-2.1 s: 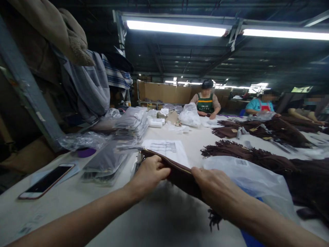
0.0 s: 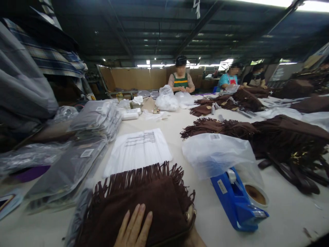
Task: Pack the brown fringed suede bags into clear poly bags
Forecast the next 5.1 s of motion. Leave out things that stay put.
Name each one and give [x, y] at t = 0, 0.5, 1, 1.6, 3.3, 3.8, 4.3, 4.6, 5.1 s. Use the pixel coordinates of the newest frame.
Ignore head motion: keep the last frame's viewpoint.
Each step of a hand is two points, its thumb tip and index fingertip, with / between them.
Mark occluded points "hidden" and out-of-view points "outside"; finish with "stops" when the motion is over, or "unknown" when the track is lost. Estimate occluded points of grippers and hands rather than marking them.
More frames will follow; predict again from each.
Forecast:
brown fringed suede bag: [141, 209] [125, 215] [122, 210] [126, 217] [69, 238] [82, 228] [112, 216] [118, 224] [118, 224]
plastic-wrapped strap: [80, 216] [80, 216] [80, 216] [80, 216] outside outside stops
left hand: [138, 237]/[152, 217] [143, 246]/[153, 226] [124, 235]/[132, 218] [43, 246]/outside outside [63, 223]/[93, 204] [145, 236]/[133, 200] [152, 241]/[142, 206] [124, 232]/[126, 230]
right hand: [161, 200]/[152, 186] [159, 200]/[161, 181] [150, 207]/[151, 188] [154, 207]/[153, 194] unknown

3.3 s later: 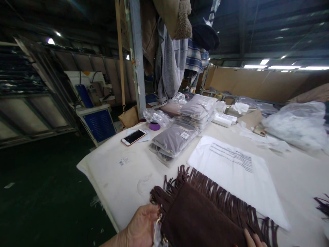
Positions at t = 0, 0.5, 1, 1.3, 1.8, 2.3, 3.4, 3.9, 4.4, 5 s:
brown fringed suede bag: [206, 220] [208, 218] [223, 231] outside stops
plastic-wrapped strap: [158, 235] outside stops
left hand: [160, 207]/[173, 209] [175, 181]/[188, 184] outside/[220, 220] outside [209, 246]/[211, 246] outside outside outside unknown

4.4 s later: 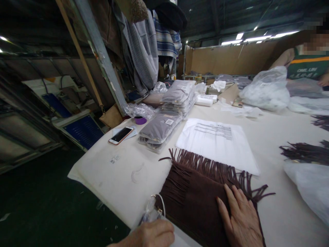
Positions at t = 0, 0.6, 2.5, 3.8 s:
brown fringed suede bag: [208, 202] [208, 202] [203, 197] [206, 195]
right hand: [228, 209]/[217, 198] [231, 210]/[218, 200] [220, 202]/[226, 186] [266, 208]/[265, 198]

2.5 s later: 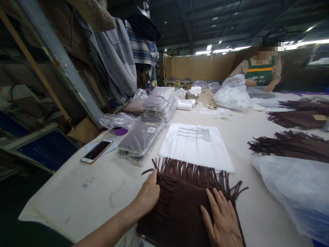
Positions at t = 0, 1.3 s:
right hand: [203, 210]/[208, 191] [242, 208]/[241, 196]

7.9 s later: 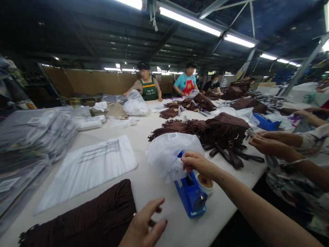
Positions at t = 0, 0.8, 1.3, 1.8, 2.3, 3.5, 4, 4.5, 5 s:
small clear plastic sleeve: [176, 170] [174, 208] [156, 225] [132, 246] outside [69, 237] [82, 228] [58, 242] [67, 242]
left hand: [166, 224]/[165, 202] [174, 205]/[171, 204] unknown
right hand: [180, 160]/[184, 163] [172, 158]/[175, 161] unknown

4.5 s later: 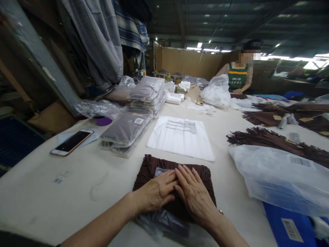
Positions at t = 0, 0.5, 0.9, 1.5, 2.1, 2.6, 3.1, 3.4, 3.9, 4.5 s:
plastic-wrapped strap: [164, 225] [170, 223] [164, 185] [175, 182] hidden hidden hidden hidden hidden hidden
small clear plastic sleeve: [167, 178] [167, 181] [167, 181] [174, 181] [179, 176] stops
left hand: [172, 196]/[183, 182] [152, 216]/[160, 214] [152, 195]/[158, 185] [156, 191]/[162, 183] [168, 151]/[172, 144] [169, 141]/[169, 144] [172, 145]/[171, 143] [178, 141]/[175, 144] [154, 136]/[156, 140] [146, 140]/[151, 144]
right hand: [180, 187]/[175, 172] [175, 190]/[175, 173] [177, 191]/[177, 171] [180, 197]/[184, 175] [183, 151]/[181, 144] [185, 144]/[183, 144] [188, 147]/[189, 147] [185, 148]/[190, 146] [197, 147]/[195, 151] [208, 155]/[201, 154]

